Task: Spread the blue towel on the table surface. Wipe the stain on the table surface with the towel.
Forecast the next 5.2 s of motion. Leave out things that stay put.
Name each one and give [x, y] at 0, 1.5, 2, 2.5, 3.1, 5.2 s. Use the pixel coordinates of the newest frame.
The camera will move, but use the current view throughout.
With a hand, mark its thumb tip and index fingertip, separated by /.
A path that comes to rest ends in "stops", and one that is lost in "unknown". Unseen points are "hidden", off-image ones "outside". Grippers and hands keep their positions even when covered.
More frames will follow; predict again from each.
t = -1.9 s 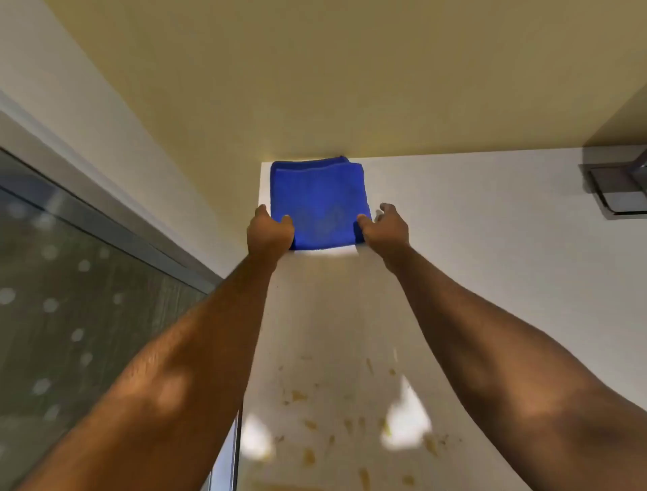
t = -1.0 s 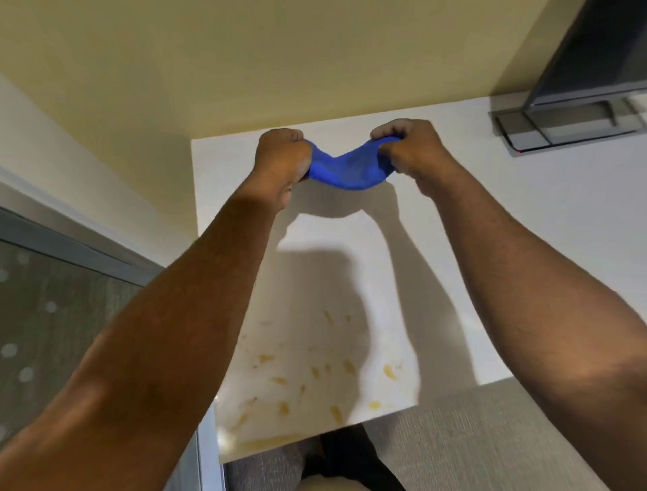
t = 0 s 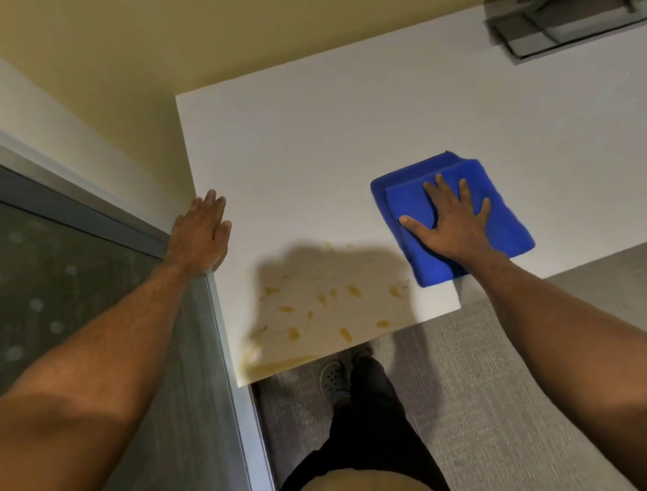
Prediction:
blue towel: [450, 218] [454, 206] [463, 222] [399, 283] [316, 308] hidden
left hand: [227, 220]/[219, 200] [232, 205]/[208, 191] [234, 204]/[208, 187] [230, 204]/[211, 187] [228, 201]/[217, 181] unknown
right hand: [403, 219]/[426, 185] [422, 194]/[434, 166] [429, 216]/[435, 185] [371, 285]/[360, 251] [293, 323]/[278, 295] unknown

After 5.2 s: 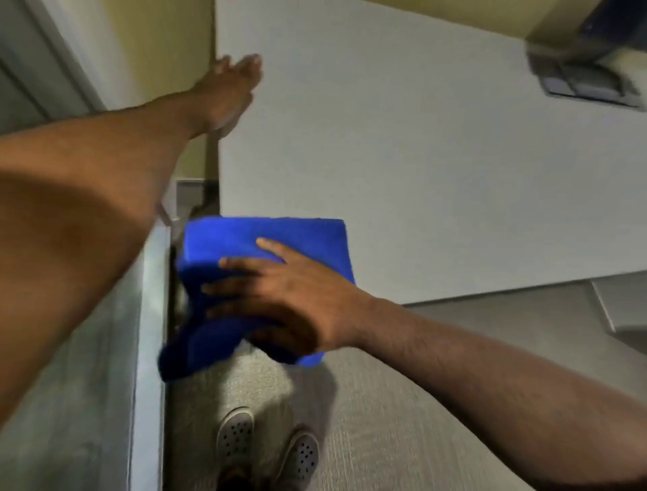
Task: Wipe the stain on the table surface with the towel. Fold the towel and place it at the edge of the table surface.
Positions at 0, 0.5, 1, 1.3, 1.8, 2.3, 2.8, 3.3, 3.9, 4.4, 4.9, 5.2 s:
blue towel: hidden [527, 264] [503, 269] [489, 271] [267, 295] [540, 253] [374, 192] [396, 174] [396, 174] [401, 170] [384, 105] [339, 16]

